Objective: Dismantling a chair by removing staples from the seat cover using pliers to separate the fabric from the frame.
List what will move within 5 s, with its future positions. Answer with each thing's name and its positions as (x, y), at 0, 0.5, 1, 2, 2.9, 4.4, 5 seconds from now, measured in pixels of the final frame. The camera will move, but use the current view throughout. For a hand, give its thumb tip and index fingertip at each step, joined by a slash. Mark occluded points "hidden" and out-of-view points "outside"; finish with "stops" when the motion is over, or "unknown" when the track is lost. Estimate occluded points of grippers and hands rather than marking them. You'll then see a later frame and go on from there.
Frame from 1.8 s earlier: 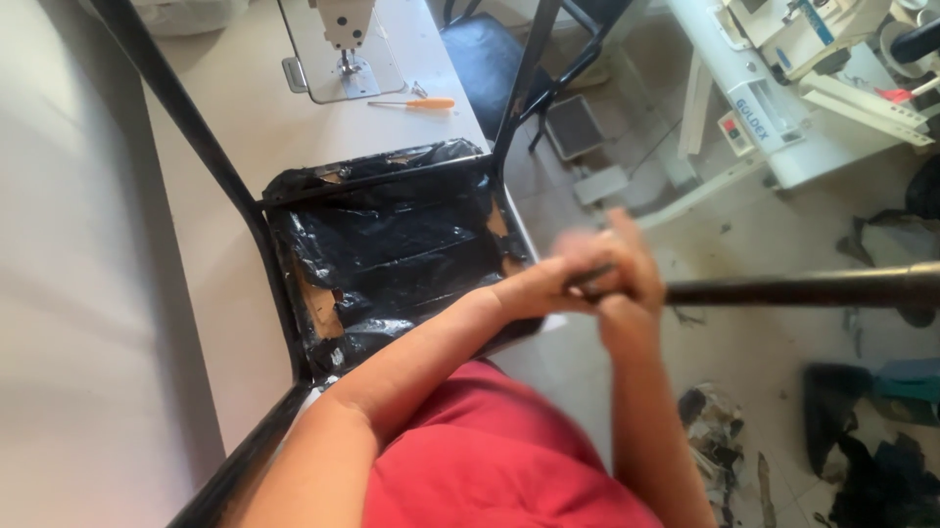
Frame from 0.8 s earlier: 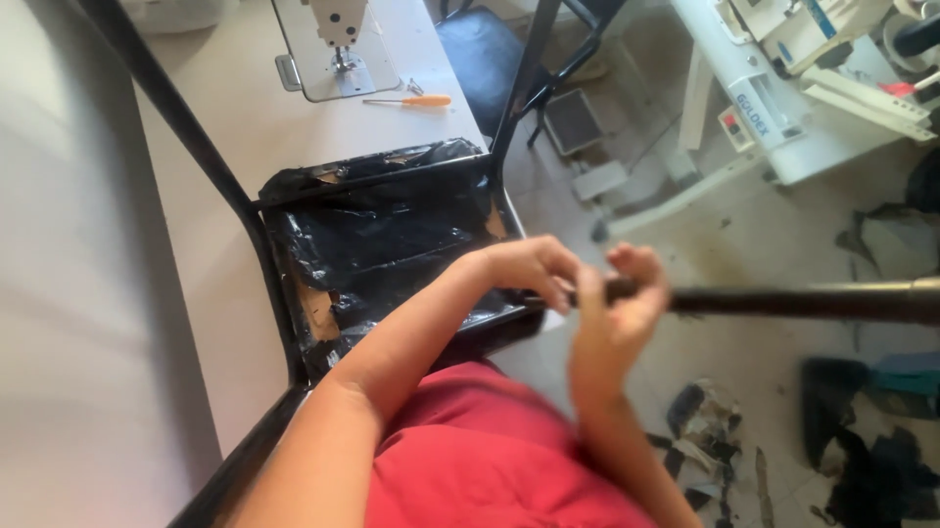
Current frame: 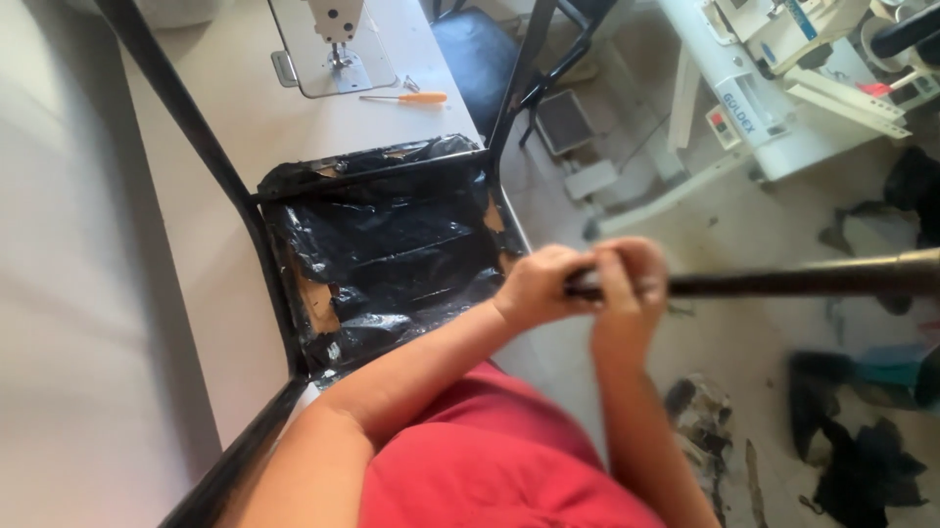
long metal pincer pliers: (582, 286) (589, 302) (582, 311) (583, 258) (593, 258) (590, 273) (571, 277)
left hand: (596, 306)/(597, 263) (564, 324)/(586, 275) (597, 324)/(595, 288) (596, 278)/(598, 260) (582, 262)/(577, 266) (560, 310)/(568, 288) (573, 303)/(577, 267)
right hand: (606, 252)/(610, 252) (582, 258)/(590, 310) (632, 287)/(612, 289) (613, 212)/(609, 238) (592, 226)/(618, 220) (575, 269)/(581, 291) (623, 226)/(587, 257)

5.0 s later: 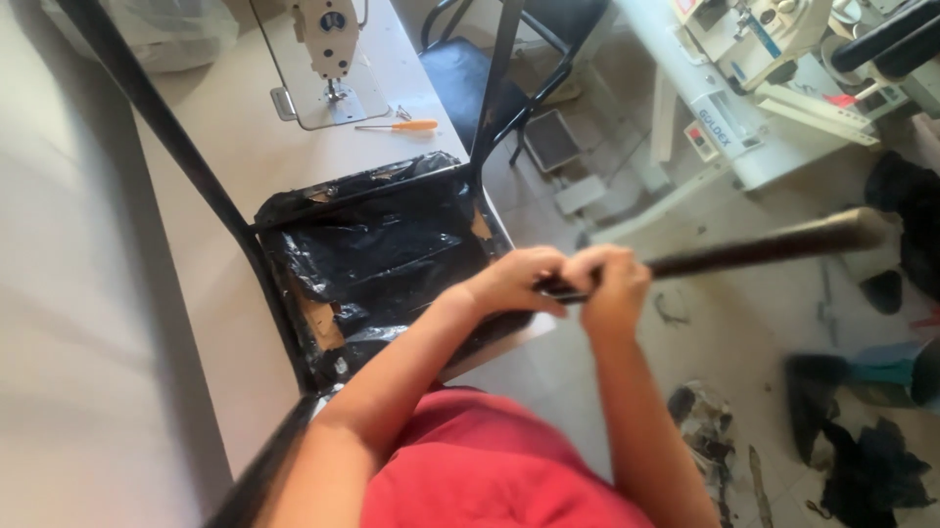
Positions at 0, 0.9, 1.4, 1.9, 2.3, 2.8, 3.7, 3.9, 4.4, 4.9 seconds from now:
long metal pincer pliers: (561, 287) (569, 288) (575, 294) (566, 275) (572, 284) (578, 283) (562, 294) (570, 290) (572, 325) (563, 391)
left hand: (564, 313)/(566, 278) (581, 294)/(576, 287) (566, 320)/(577, 302) (595, 282)/(587, 256) (589, 305)/(586, 292) (602, 305)/(598, 287) (577, 326)/(575, 288) (576, 324)/(577, 299) (596, 342)/(584, 334) (570, 397)/(570, 388)
right hand: (606, 238)/(575, 268) (580, 250)/(601, 241) (574, 315)/(588, 296) (621, 245)/(606, 251) (626, 245)/(602, 229) (603, 260)/(649, 233) (577, 260)/(575, 268) (559, 276)/(571, 283) (611, 333)/(635, 296) (597, 355)/(550, 379)

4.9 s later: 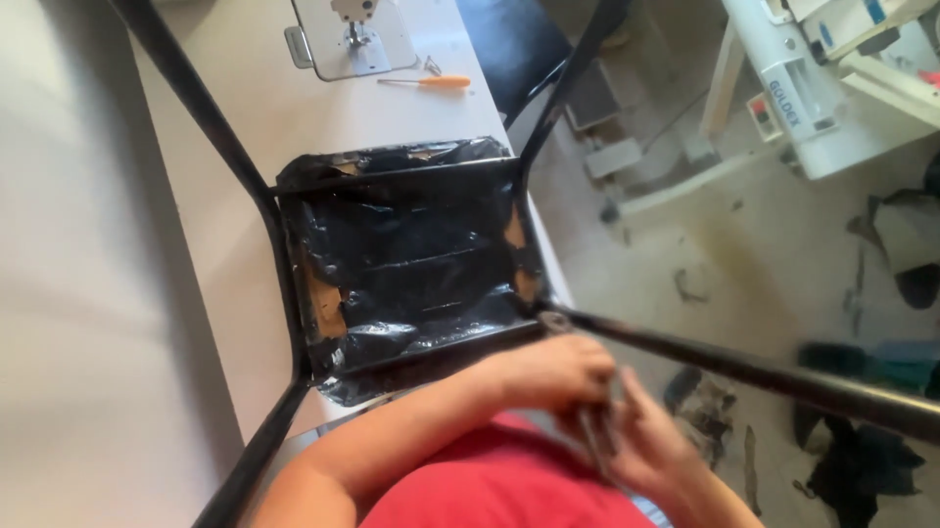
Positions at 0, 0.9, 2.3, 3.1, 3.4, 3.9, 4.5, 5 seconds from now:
black metal chair with torn seat cover: (416, 261) (416, 261) (436, 355) (441, 354) (436, 354) (434, 353) (439, 347) (445, 343)
long metal pincer pliers: (585, 403) (572, 401) (614, 378) (610, 370) stops
left hand: (591, 411)/(593, 401) (498, 423)/(520, 407) outside outside outside stops
right hand: (625, 368)/(572, 388) (566, 395)/(553, 406) (616, 382)/(593, 387) (610, 386)/(589, 381) (617, 379)/(595, 375) (615, 378)/(597, 378) (612, 378)/(598, 382) (612, 374)/(598, 386)

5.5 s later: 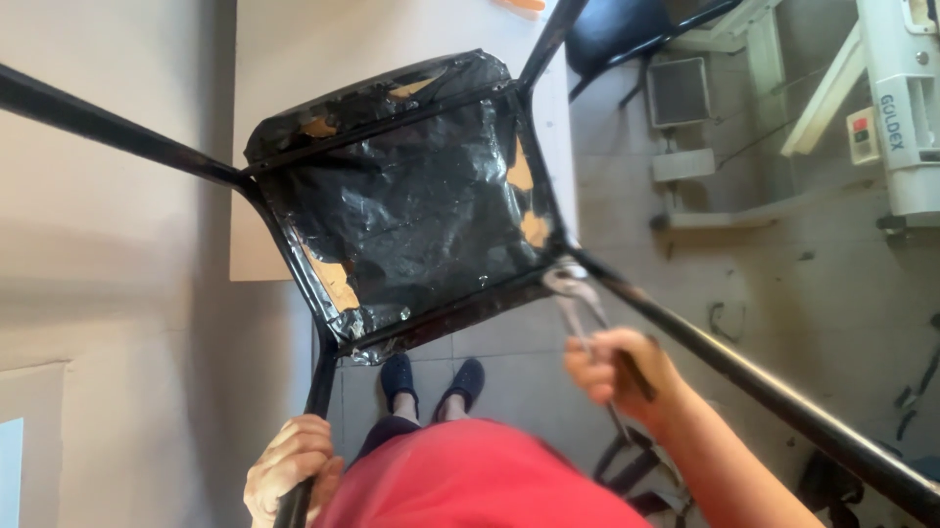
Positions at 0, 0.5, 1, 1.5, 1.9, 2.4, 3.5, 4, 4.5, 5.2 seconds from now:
black metal chair with torn seat cover: (405, 211) (402, 211) (381, 226) (375, 223) (384, 225) (386, 221) (386, 220) (389, 218) (376, 222) (371, 231)
long metal pincer pliers: (596, 336) (600, 331) (599, 317) (573, 374) (586, 343) (586, 336) (595, 332) (603, 328) (604, 334) (582, 372)
right hand: (591, 348)/(586, 348) (590, 345)/(592, 354) (609, 354)/(620, 340) (578, 386)/(559, 388) (593, 359)/(557, 353) (592, 363)/(559, 353) (597, 348)/(570, 351) (597, 345)/(614, 353) (602, 359)/(617, 365) (587, 394)/(558, 372)

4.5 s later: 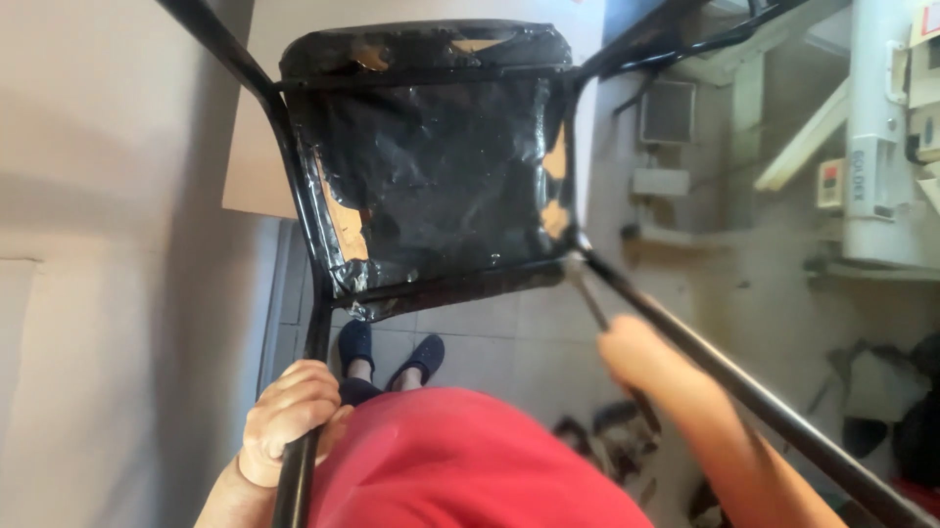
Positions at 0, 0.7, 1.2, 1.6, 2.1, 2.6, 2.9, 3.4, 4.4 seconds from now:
black metal chair with torn seat cover: (432, 172) (426, 180) (428, 181) (428, 180) (428, 176) (422, 180) (400, 189) (411, 184) (423, 183)
long metal pincer pliers: (604, 324) (588, 356) (595, 335) (597, 331) (601, 332) (608, 333) (602, 304) (584, 359) (600, 336)
right hand: (598, 347)/(611, 355) (593, 377)/(562, 353) (600, 356)/(566, 329) (596, 351)/(567, 330) (604, 331)/(571, 335) (596, 340)/(600, 354) (612, 341)/(631, 321) (589, 360)/(569, 348) (596, 339)/(569, 329)

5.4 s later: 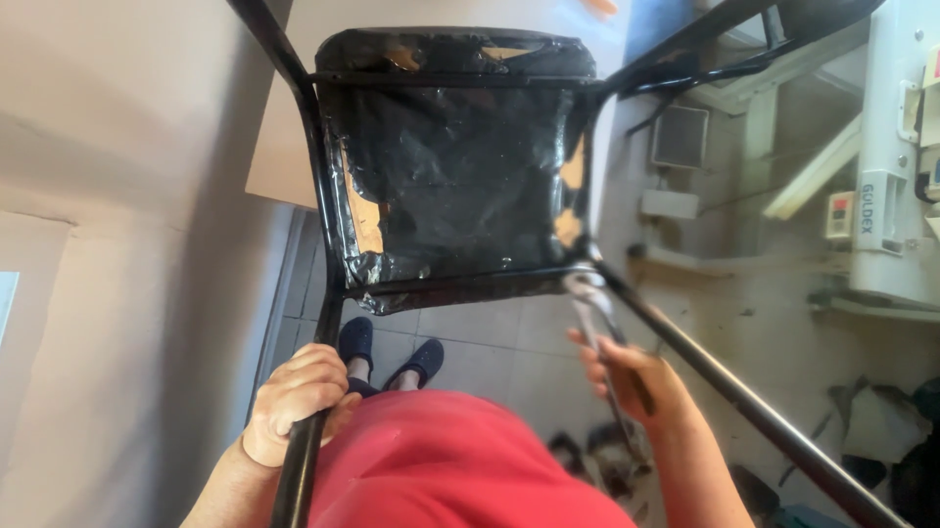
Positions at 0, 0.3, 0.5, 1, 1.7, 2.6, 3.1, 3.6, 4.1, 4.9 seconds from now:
black metal chair with torn seat cover: (454, 173) (456, 172) (454, 170) (442, 174) (455, 176) (458, 174) (456, 171) (456, 171) (453, 170) (463, 199)
long metal pincer pliers: (605, 343) (607, 341) (606, 341) (582, 358) (594, 344) (600, 341) (603, 339) (604, 339) (606, 339) (577, 399)
left hand: (363, 393)/(340, 409) (363, 390)/(340, 408) (362, 389)/(337, 409) (359, 392)/(337, 410) (360, 394)/(337, 411) (360, 392)/(339, 410) (362, 393)/(339, 410) (362, 392)/(341, 408) (363, 392)/(339, 409) (363, 353)/(335, 361)
right hand: (603, 343)/(573, 336) (607, 341)/(576, 335) (599, 342)/(577, 343) (579, 367)/(576, 373) (594, 352)/(566, 340) (596, 345)/(570, 337) (599, 346)/(572, 340) (604, 346)/(574, 339) (597, 345)/(580, 347) (563, 412)/(557, 406)

